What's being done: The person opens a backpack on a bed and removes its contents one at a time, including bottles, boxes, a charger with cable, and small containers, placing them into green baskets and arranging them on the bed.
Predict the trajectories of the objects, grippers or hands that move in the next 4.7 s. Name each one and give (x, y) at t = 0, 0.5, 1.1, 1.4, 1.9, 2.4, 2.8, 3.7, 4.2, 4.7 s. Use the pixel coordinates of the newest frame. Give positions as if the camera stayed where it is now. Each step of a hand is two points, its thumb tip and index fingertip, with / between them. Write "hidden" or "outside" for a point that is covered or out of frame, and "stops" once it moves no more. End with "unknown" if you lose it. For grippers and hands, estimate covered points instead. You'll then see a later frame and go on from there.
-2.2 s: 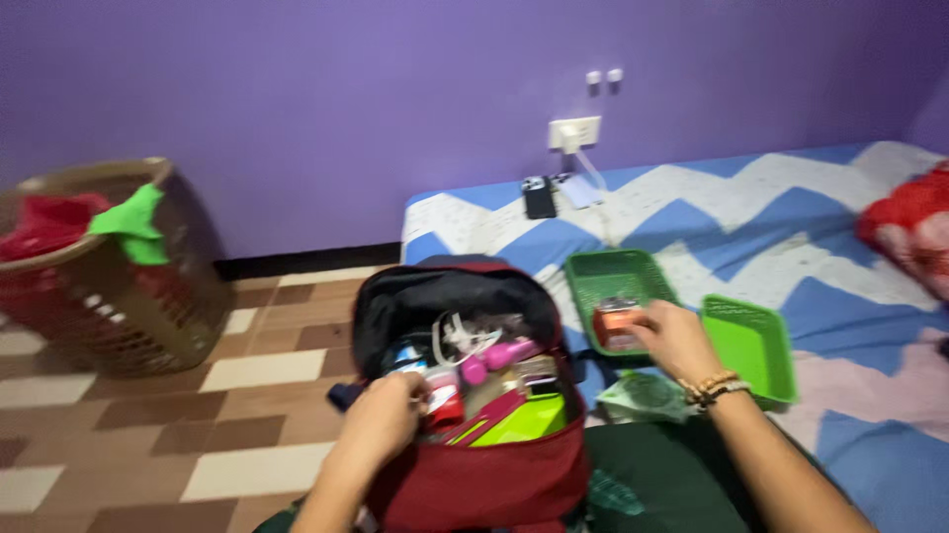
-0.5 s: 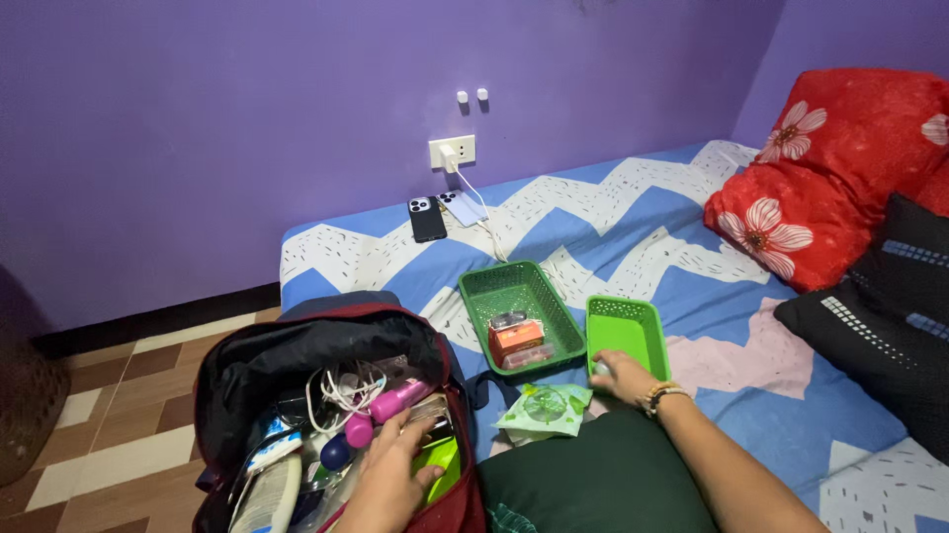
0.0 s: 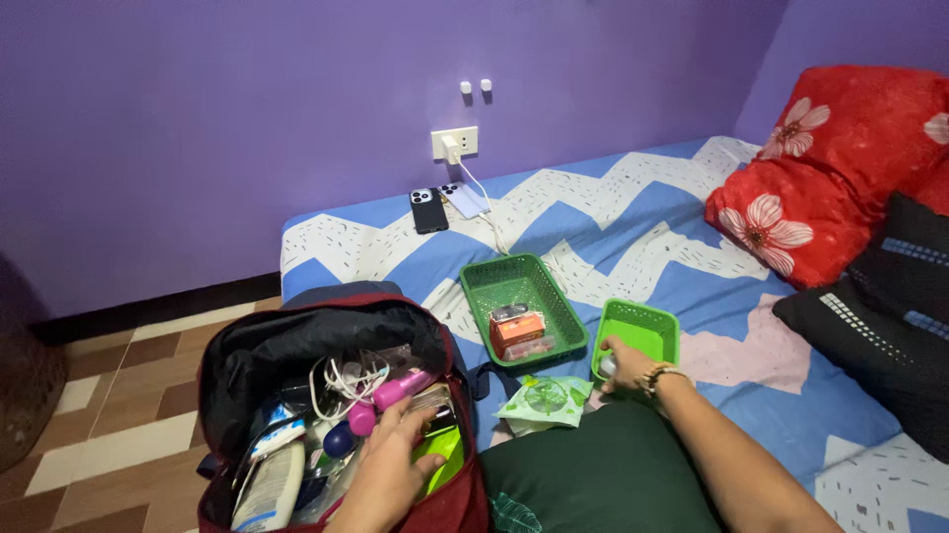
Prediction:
small square perfume bottle: (434, 406) (434, 406) (408, 403) (407, 379) (545, 342) (616, 344) stops
blue and white toiletry bottle: (271, 486) (271, 486) (271, 486) (271, 486) (271, 486) (271, 486) (271, 486) (267, 469) (263, 494) (515, 264)
pink comb: (347, 478) (347, 478) (347, 478) (347, 478) (347, 478) (347, 478) (347, 478) (347, 478) (347, 478) (396, 425)
left hand: (439, 463)/(431, 405) (336, 422)/(338, 393) (393, 424)/(392, 388) (433, 394)/(403, 349) (485, 419)/(451, 350) (470, 427)/(459, 377) (453, 416)/(446, 380) (269, 472)/(262, 452) (249, 452)/(244, 429) (400, 441)/(389, 408)
right hand: (596, 397)/(592, 345) (521, 335)/(522, 315) (433, 409)/(411, 383) (434, 380)/(414, 348) (564, 341)/(557, 311) (611, 343)/(602, 333) (604, 346)/(592, 340) (309, 460)/(297, 444) (287, 487)/(256, 467) (509, 268)/(528, 243)

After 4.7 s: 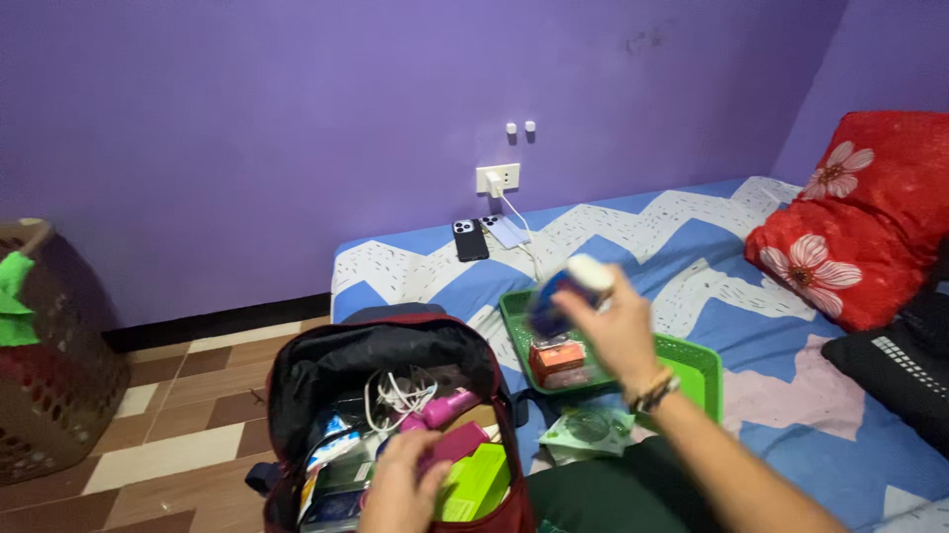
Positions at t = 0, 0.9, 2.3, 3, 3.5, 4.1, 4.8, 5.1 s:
blue and white toiletry bottle: (569, 296) (601, 345) stops
short pink bottle: (414, 426) (414, 426) (409, 412) (712, 389) (692, 407) stops
tall pink spray bottle: (448, 407) (448, 407) (448, 407) (448, 407) (448, 407) (448, 407) (463, 364) (500, 396)
left hand: (444, 467)/(433, 433) (447, 495)/(437, 464) (380, 484)/(383, 456) (458, 480)/(452, 439) (444, 480)/(435, 447) (448, 468)/(438, 438) (454, 428)/(426, 384) (487, 441)/(469, 380)
right hand: (559, 300)/(577, 277) (587, 351)/(588, 321) (421, 420)/(413, 395) (713, 381)/(710, 365) (681, 410)/(686, 393) (586, 383)/(582, 372) (461, 379)/(464, 340) (523, 370)/(524, 334)

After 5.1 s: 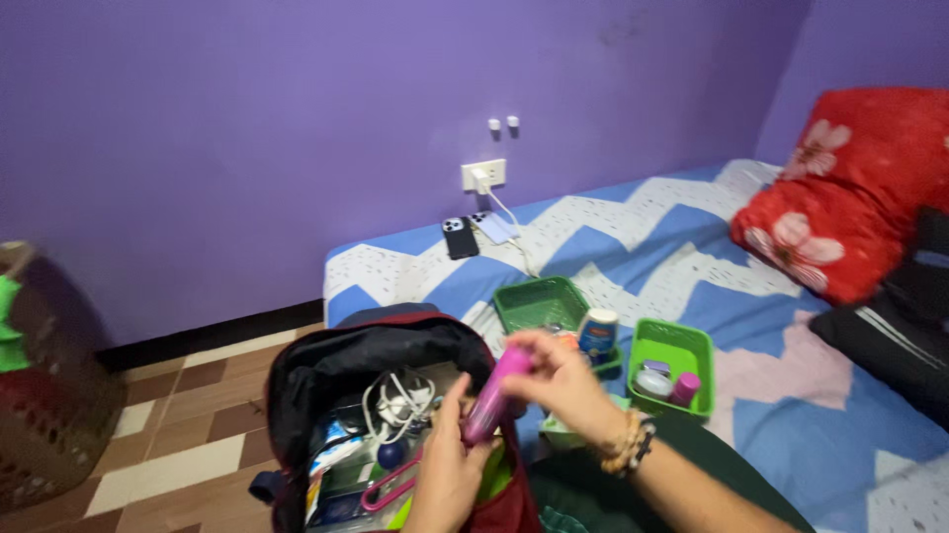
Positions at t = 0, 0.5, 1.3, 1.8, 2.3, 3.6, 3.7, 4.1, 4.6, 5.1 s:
tall pink spray bottle: (497, 394) (677, 318) (689, 387) (686, 385) (680, 362) stops
roll-on deodorant with navy cap: (390, 457) (390, 457) (390, 457) (390, 457) (390, 457) (402, 420) (423, 415) (635, 307) (654, 334) (647, 346)
pink comb: (397, 483) (397, 483) (397, 483) (397, 483) (431, 444) hidden hidden (424, 447) (424, 447) (454, 410)
left hand: (487, 439)/(465, 380) (482, 455)/(475, 411) (470, 470)/(468, 436) (433, 449)/(422, 417) (410, 480)/(401, 463) (419, 444)/(395, 408) (433, 443)/(410, 402) (536, 431)/(509, 358) (512, 459)/(500, 399) (433, 433)/(426, 408)
right hand: (517, 367)/(517, 331) (687, 315)/(704, 301) (678, 365)/(679, 351) (665, 344)/(681, 321) (458, 433)/(448, 417) (405, 436)/(393, 398) (425, 434)/(411, 390) (622, 323)/(626, 291) (640, 343)/(645, 315) (630, 357)/(637, 339)

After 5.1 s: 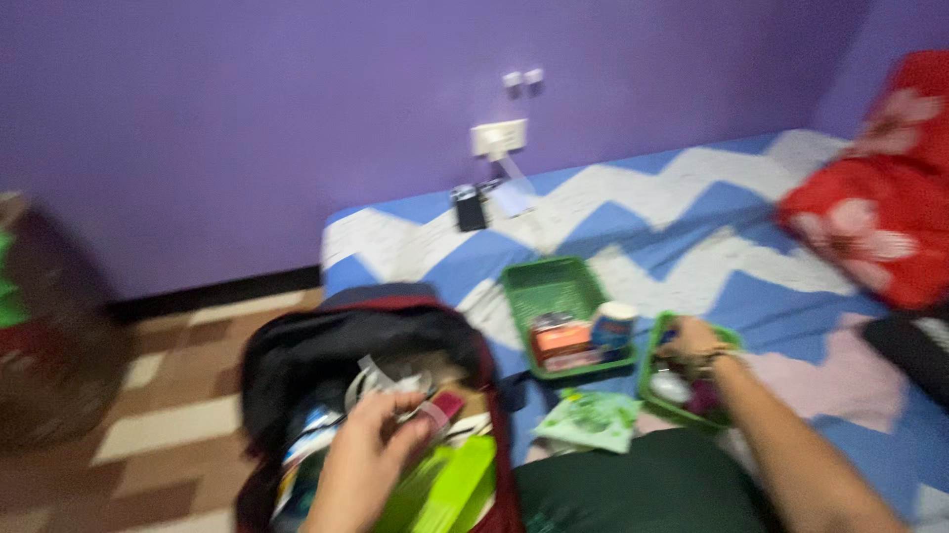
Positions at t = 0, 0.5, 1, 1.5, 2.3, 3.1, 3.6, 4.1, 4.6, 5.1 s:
blue and white packet: (311, 438) (311, 438) (323, 425) (304, 426) (556, 392) (542, 451) stops
large white charger with cable: (389, 385) (389, 385) (389, 385) (389, 385) (389, 385) (385, 377) (370, 399) (429, 393) (419, 190) (444, 321)
pink comb: (437, 413) (283, 512) stops
left hand: (417, 429)/(412, 401) (273, 436)/(280, 417) (313, 440)/(317, 433) (315, 412)/(314, 401) (355, 413)/(342, 381) (369, 314)/(370, 320) (361, 301)/(370, 306) (346, 318)/(337, 291) (386, 318)/(393, 317) (397, 247)/(406, 240)
right hand: (647, 354)/(657, 334) (562, 321)/(559, 310) (382, 451)/(361, 448) (359, 417)/(350, 369) (567, 392)/(566, 379) (472, 346)/(465, 325) (393, 369)/(425, 324) (403, 313)/(423, 339) (456, 27)/(413, 38) (381, 224)/(377, 229)

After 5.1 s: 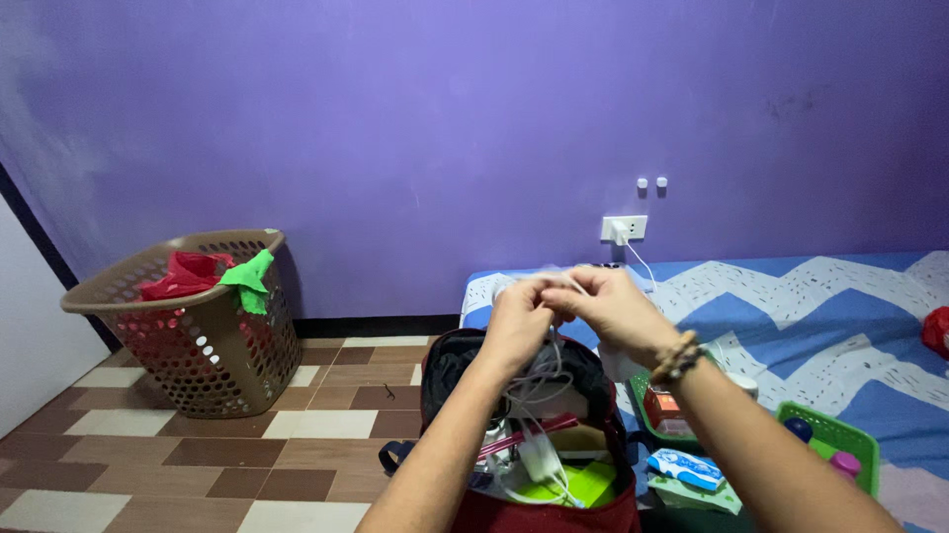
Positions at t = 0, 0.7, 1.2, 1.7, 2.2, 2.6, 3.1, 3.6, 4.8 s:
large white charger with cable: (611, 352) (654, 294) (618, 362) (661, 322) (581, 339) (654, 330) (643, 355) (624, 367) (627, 371)
left hand: (567, 300)/(572, 296) (509, 316)/(521, 304) (559, 256)/(560, 250) (530, 332)/(532, 330) (548, 353)/(561, 330) (503, 414)/(515, 394) (515, 272)/(510, 261) (577, 321)/(577, 295) (566, 338)/(561, 324)
right hand: (562, 280)/(553, 285) (676, 179)/(660, 211) (562, 280)/(578, 300) (617, 240)/(612, 245) (572, 317)/(584, 324) (636, 239)/(630, 255) (595, 286)/(592, 290) (585, 321)/(586, 320) (592, 366)/(604, 378)

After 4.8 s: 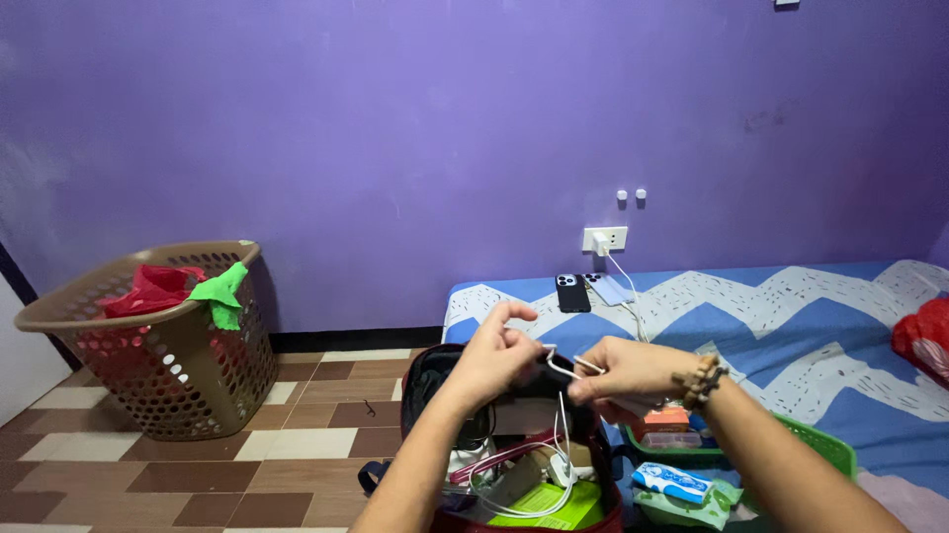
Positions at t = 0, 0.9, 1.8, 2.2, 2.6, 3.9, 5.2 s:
large white charger with cable: (608, 385) (615, 314) (614, 385) (617, 392) (661, 409) (632, 421) (640, 508)
left hand: (546, 353)/(541, 338) (607, 409)/(598, 410) (574, 346)/(574, 344) (560, 349)/(584, 364) (604, 354)/(623, 354) (605, 398)/(611, 406) (560, 459)/(563, 448)
right hand: (573, 380)/(585, 393) (616, 261)/(596, 297) (607, 321)/(598, 389) (594, 340)/(597, 380) (658, 348)/(632, 369) (629, 415)/(620, 391) (567, 463)/(561, 435)

